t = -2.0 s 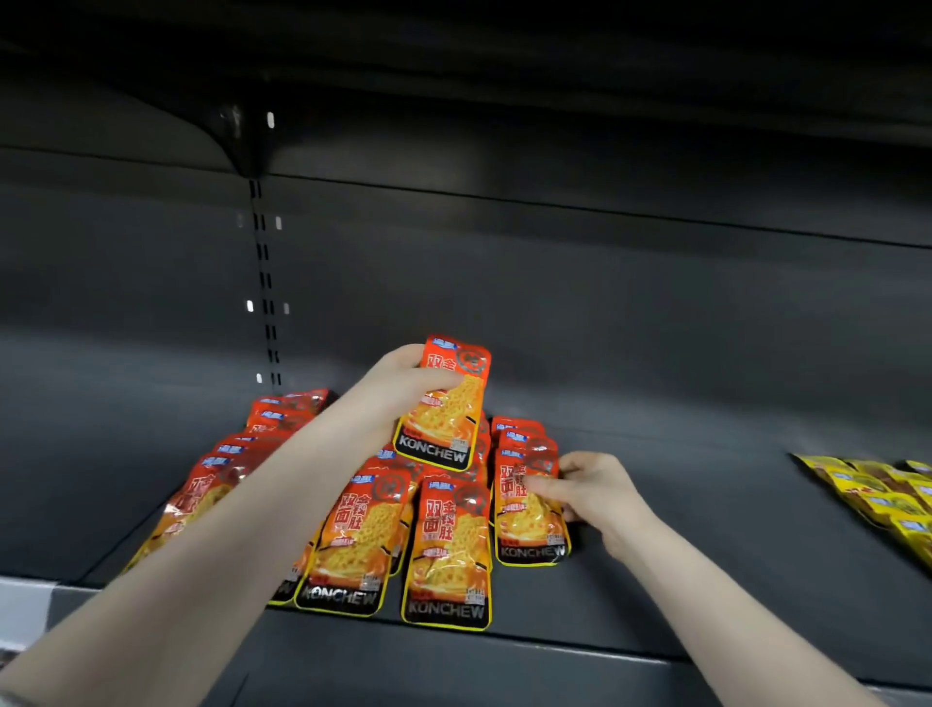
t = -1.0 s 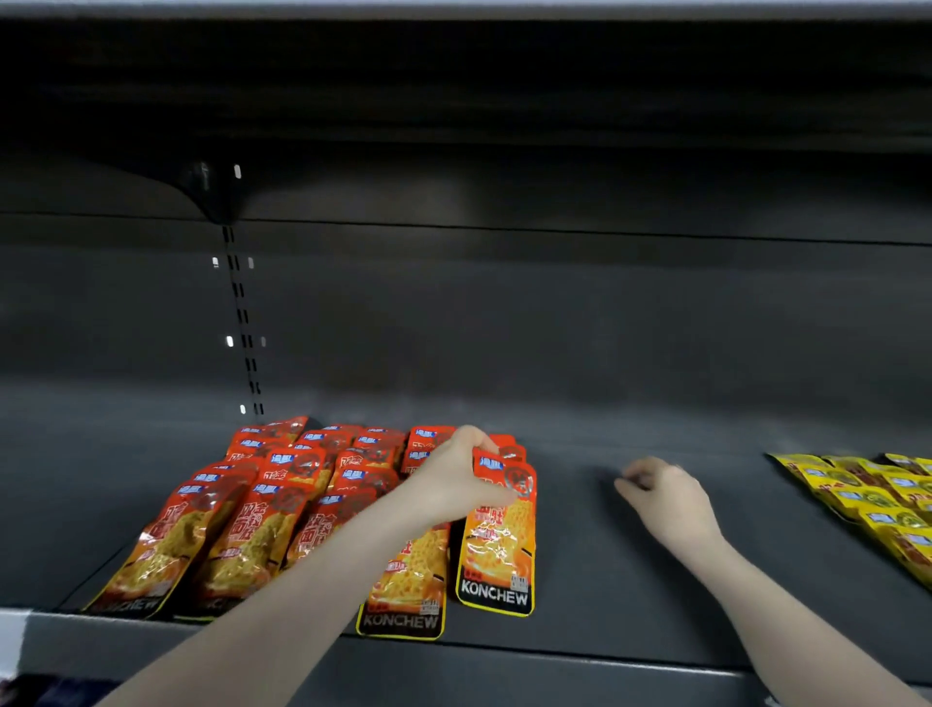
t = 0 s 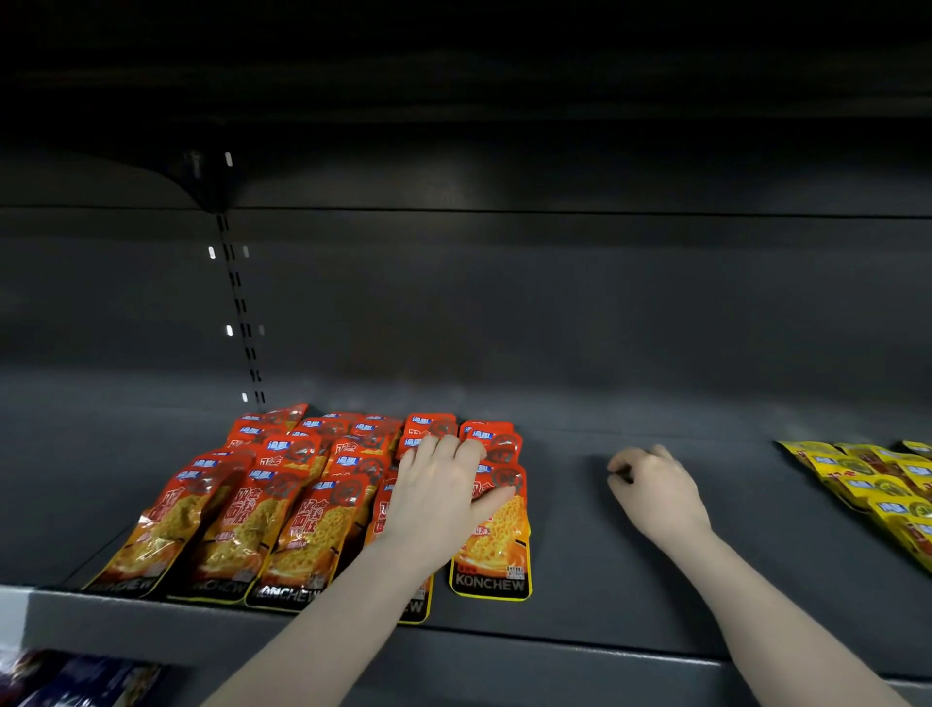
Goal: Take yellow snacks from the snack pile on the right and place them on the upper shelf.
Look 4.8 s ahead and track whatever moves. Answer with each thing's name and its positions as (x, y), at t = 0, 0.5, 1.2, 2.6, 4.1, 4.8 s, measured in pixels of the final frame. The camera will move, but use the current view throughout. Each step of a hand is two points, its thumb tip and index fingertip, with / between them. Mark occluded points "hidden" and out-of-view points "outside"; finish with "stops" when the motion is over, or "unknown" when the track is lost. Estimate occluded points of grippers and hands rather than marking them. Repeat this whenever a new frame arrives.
left hand: (516, 475)/(488, 441) (495, 472)/(461, 475) (556, 473)/(531, 451) outside outside outside
right hand: (619, 469)/(610, 462) (616, 464)/(610, 456) (728, 531)/(735, 509) outside outside outside

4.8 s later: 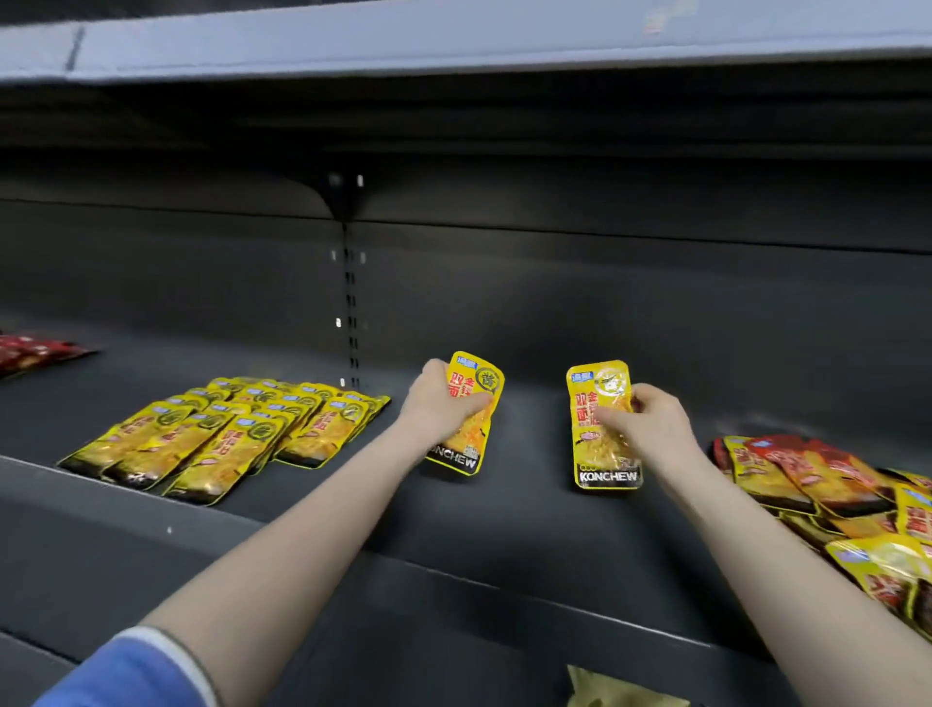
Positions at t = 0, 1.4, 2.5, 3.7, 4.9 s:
yellow snack packet: (466, 413) (242, 362) (279, 433) (298, 465) (298, 465)
yellow snack packet: (603, 426) (304, 441) hidden (324, 413) hidden
left hand: (495, 395)/(463, 380) (267, 345)/(262, 328) (305, 408)/(323, 378) (318, 441)/(341, 410) (438, 436)/(440, 406)
right hand: (598, 412)/(605, 409) (318, 434)/(332, 432) (452, 426)/(466, 433) (461, 441)/(472, 445) (617, 468)/(641, 464)

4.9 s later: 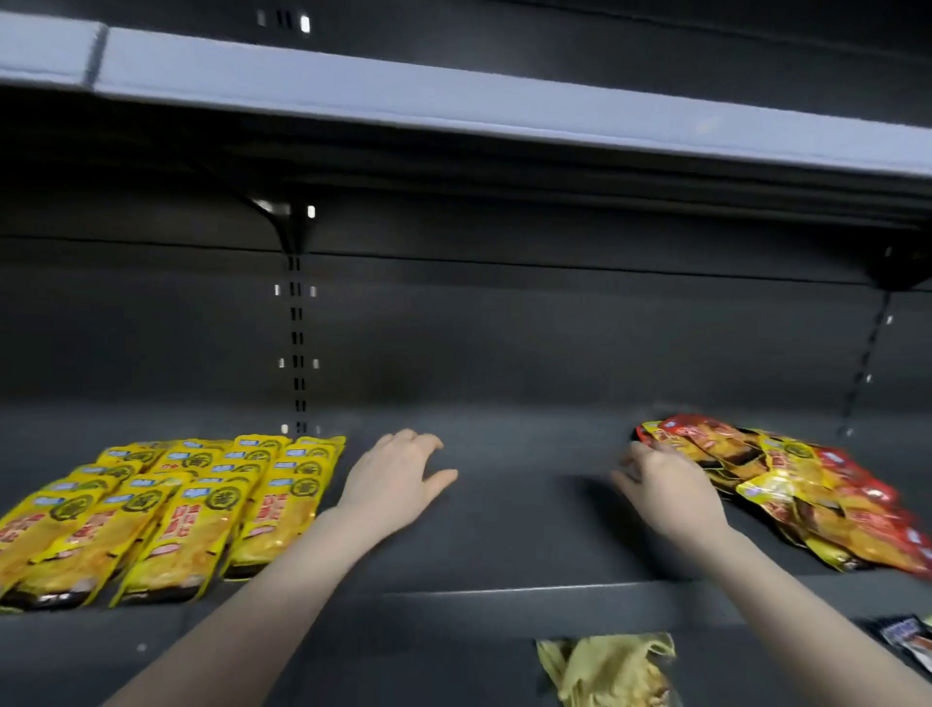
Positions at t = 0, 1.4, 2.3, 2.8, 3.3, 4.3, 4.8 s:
yellow snack packet: hidden (664, 446) (645, 452) (602, 438) (370, 447) (182, 477) (204, 469)
yellow snack packet: (798, 466) (798, 466) (788, 452) (733, 406) (489, 452) (261, 537) (264, 540)
left hand: (450, 463)/(437, 435) (687, 431)/(641, 442) (650, 441)/(647, 434) (602, 423)/(598, 418) (387, 425)/(380, 419) (203, 451)/(191, 454) (226, 437)/(216, 431)
right hand: (604, 461)/(618, 455) (807, 436)/(811, 430) (771, 452)/(787, 424) (720, 398)/(725, 388) (491, 436)/(493, 425) (268, 526)/(286, 506) (267, 518)/(295, 493)

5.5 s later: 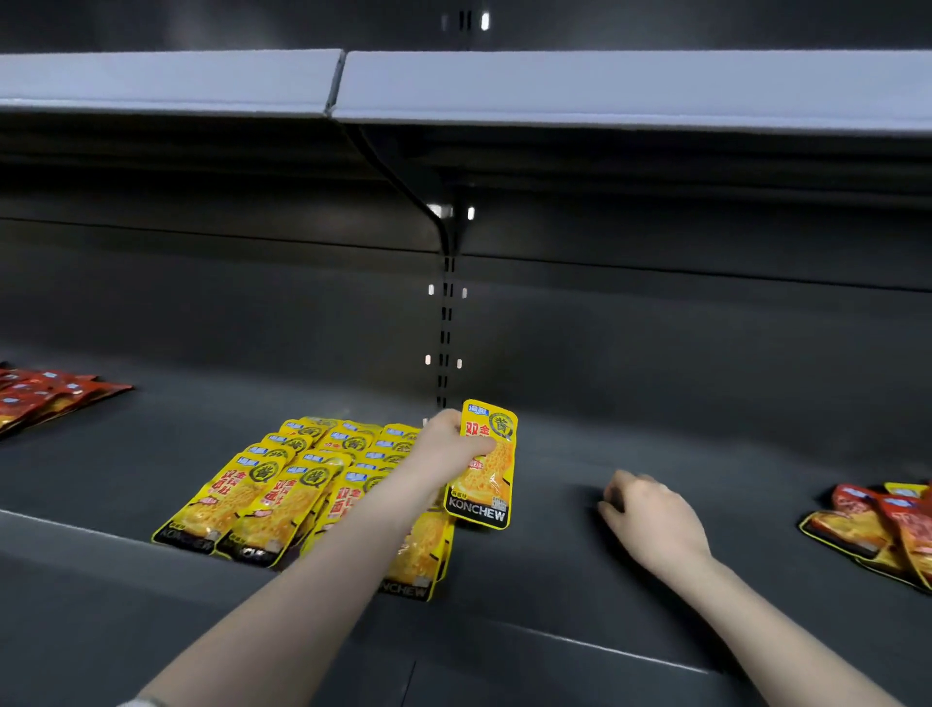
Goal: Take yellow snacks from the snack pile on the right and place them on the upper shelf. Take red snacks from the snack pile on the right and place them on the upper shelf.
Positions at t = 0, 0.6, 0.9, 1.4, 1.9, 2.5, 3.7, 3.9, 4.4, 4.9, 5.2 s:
yellow snack packet: (482, 464) (526, 483) (535, 470) (527, 458) (519, 456) (502, 472) stops
red snack packet: (842, 522) (842, 522) (842, 522) (842, 522) (842, 522) (842, 522) (838, 523) (818, 521) (766, 509) (747, 511) (744, 514)
red snack packet: (906, 536) (906, 536) (906, 536) (906, 536) (906, 536) (906, 536) (906, 536) (926, 551) (903, 561) stops
left hand: (486, 446)/(478, 437) (522, 460)/(502, 441) (530, 468)/(517, 453) (512, 478)/(504, 449) (509, 470)/(502, 443) (609, 453)/(587, 432) (875, 536)/(830, 509) (851, 537)/(808, 505) (796, 525)/(760, 491) (780, 527)/(738, 494) (778, 530)/(736, 498)
right hand: (595, 491)/(603, 488) (632, 501)/(642, 505) (632, 502)/(640, 505) (632, 502)/(636, 503) (640, 507)/(642, 505) (803, 525)/(814, 521) outside outside (895, 548)/(909, 495) (901, 550)/(893, 502) (908, 564)/(891, 516)

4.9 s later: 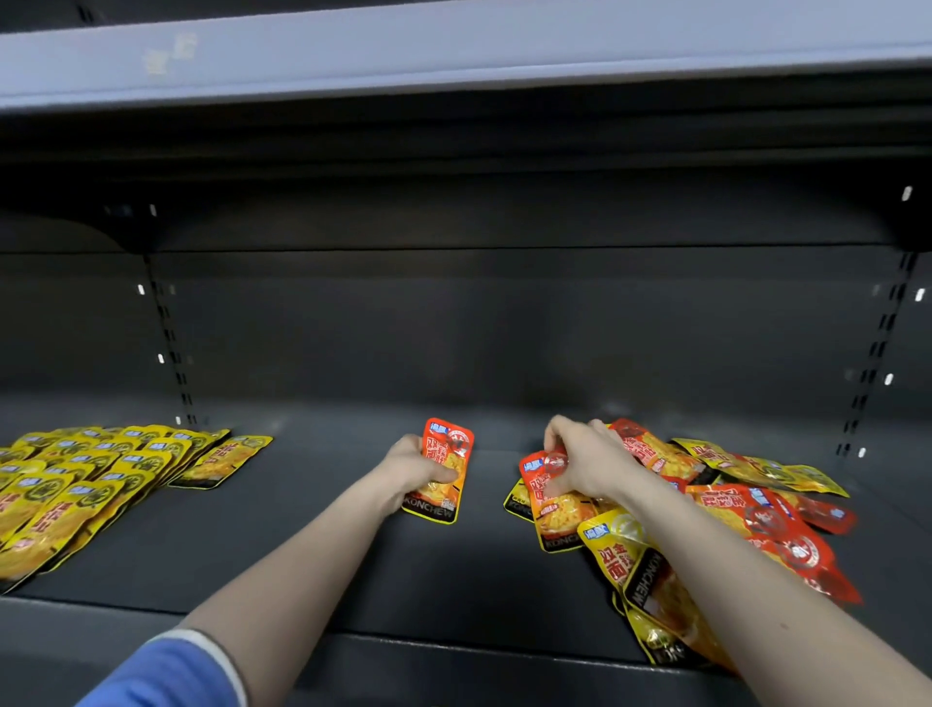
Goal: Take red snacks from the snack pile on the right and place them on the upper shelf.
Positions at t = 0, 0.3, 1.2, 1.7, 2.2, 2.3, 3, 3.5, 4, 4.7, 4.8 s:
red snack packet: (440, 471) (434, 474) (256, 434) outside outside outside outside outside outside outside outside
red snack packet: (556, 501) (561, 506) (397, 443) (73, 426) outside outside outside outside outside outside outside
left hand: (457, 482)/(441, 456) (452, 485)/(435, 459) (284, 431)/(277, 419) outside outside outside outside outside outside outside outside
right hand: (541, 490)/(548, 446) (543, 502)/(560, 460) (403, 427)/(408, 414) (88, 404)/(106, 395) outside outside outside outside outside outside outside

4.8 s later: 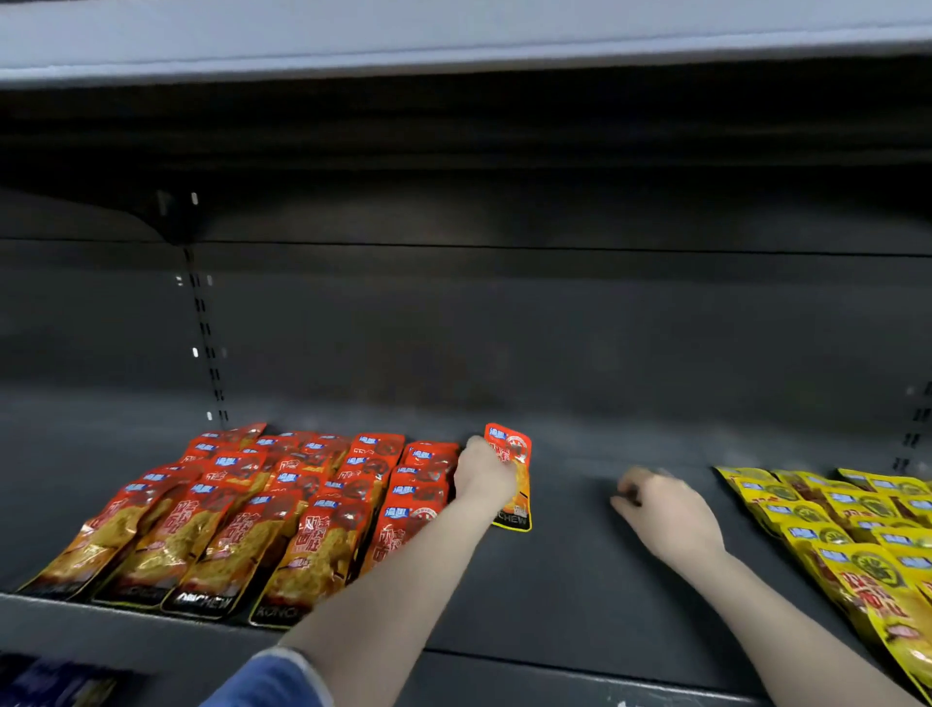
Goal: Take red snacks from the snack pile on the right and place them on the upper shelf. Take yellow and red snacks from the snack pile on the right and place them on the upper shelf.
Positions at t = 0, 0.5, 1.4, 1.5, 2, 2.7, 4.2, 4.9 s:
red snack packet: (510, 477) (506, 473) (501, 453) (498, 456) (481, 476) hidden hidden hidden
left hand: (506, 459)/(491, 452) (519, 478)/(502, 453) (513, 458)/(494, 439) (523, 455)/(501, 435) (588, 481)/(570, 450) outside outside outside
right hand: (617, 487)/(622, 484) (613, 492)/(614, 488) (614, 486)/(614, 483) (619, 485)/(621, 482) (750, 497)/(756, 481) outside outside outside

